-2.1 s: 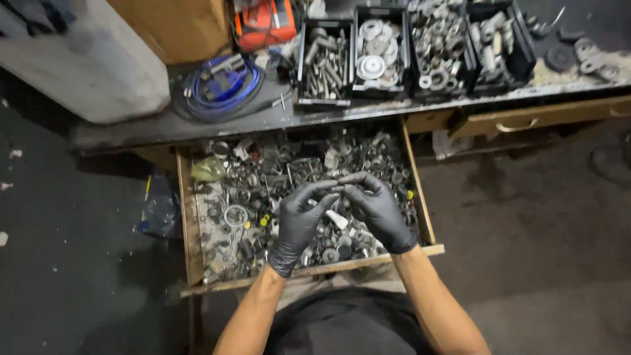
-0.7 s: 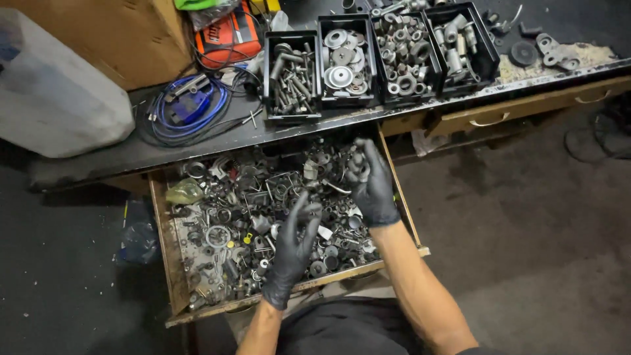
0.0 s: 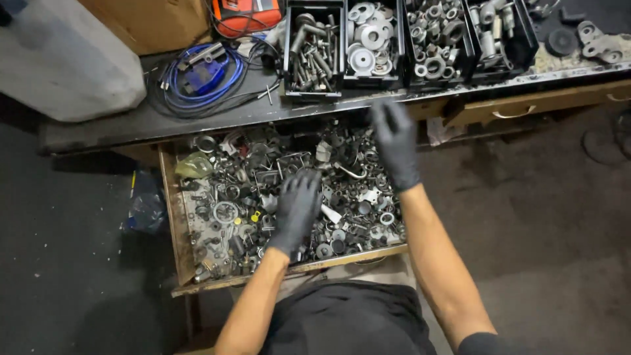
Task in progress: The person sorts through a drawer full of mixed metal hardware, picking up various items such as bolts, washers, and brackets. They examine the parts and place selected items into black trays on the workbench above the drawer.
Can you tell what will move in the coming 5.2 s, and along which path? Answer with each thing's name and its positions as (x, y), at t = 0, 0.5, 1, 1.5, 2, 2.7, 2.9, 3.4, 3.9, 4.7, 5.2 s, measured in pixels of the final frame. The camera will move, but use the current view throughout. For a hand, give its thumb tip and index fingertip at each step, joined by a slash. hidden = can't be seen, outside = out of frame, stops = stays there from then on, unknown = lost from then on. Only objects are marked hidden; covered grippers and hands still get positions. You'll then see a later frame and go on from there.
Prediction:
small silver nuts: hidden hidden hidden hidden hidden hidden (342, 196) (357, 212) (342, 218) (356, 225) hidden
left hand: (321, 197)/(320, 178) (309, 196)/(308, 181) (241, 221)/(238, 218) (252, 212)/(248, 208) (294, 193)/(291, 190) (325, 202)/(318, 196) (311, 188)/(312, 184) (296, 163)/(298, 169) (332, 206)/(331, 195) (322, 177)/(319, 174) (335, 208)/(332, 197)
right hand: (371, 107)/(365, 104) (327, 179)/(329, 174) (335, 202)/(340, 192) (311, 205)/(302, 194) (339, 201)/(338, 187) (345, 183)/(323, 187) (350, 188)/(340, 200) (367, 194)/(351, 200) (358, 191)/(332, 192) (366, 192)/(346, 197) (351, 204)/(337, 213)

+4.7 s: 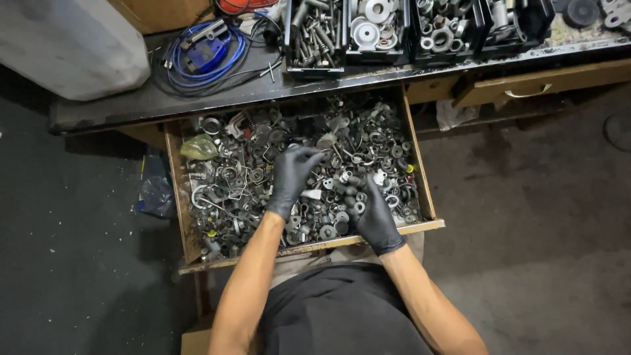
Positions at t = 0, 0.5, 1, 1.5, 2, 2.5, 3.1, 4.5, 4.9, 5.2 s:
dark metal ring: hidden (339, 193) (402, 176) (400, 170) (443, 147) (535, 27) (397, 38) (502, 29) (506, 30) hidden
left hand: (325, 158)/(322, 155) (337, 187)/(335, 176) (396, 180)/(390, 146) (395, 169)/(395, 164) (394, 177)/(387, 148) (367, 194)/(368, 179) (357, 193)/(359, 177) (375, 193)/(380, 183) (371, 195)/(375, 186) (366, 198)/(369, 187)
right hand: (369, 173)/(349, 178) (353, 184)/(339, 194) (406, 176)/(405, 179) (402, 171)/(399, 174) (446, 145)/(446, 146) (542, 34)/(543, 50) (388, 37)/(394, 46) (501, 24)/(505, 20) (504, 27)/(505, 20) (524, 23)/(520, 15)

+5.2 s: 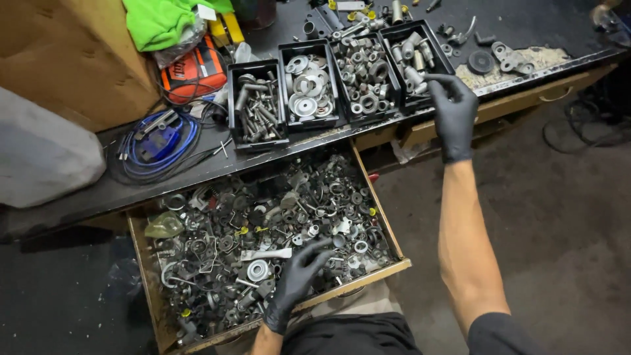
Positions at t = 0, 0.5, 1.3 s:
left hand: (328, 253)/(332, 240) (314, 255)/(316, 237) (321, 235)/(325, 217)
right hand: (429, 84)/(424, 78) (348, 136)/(319, 138) (361, 91)/(351, 83)

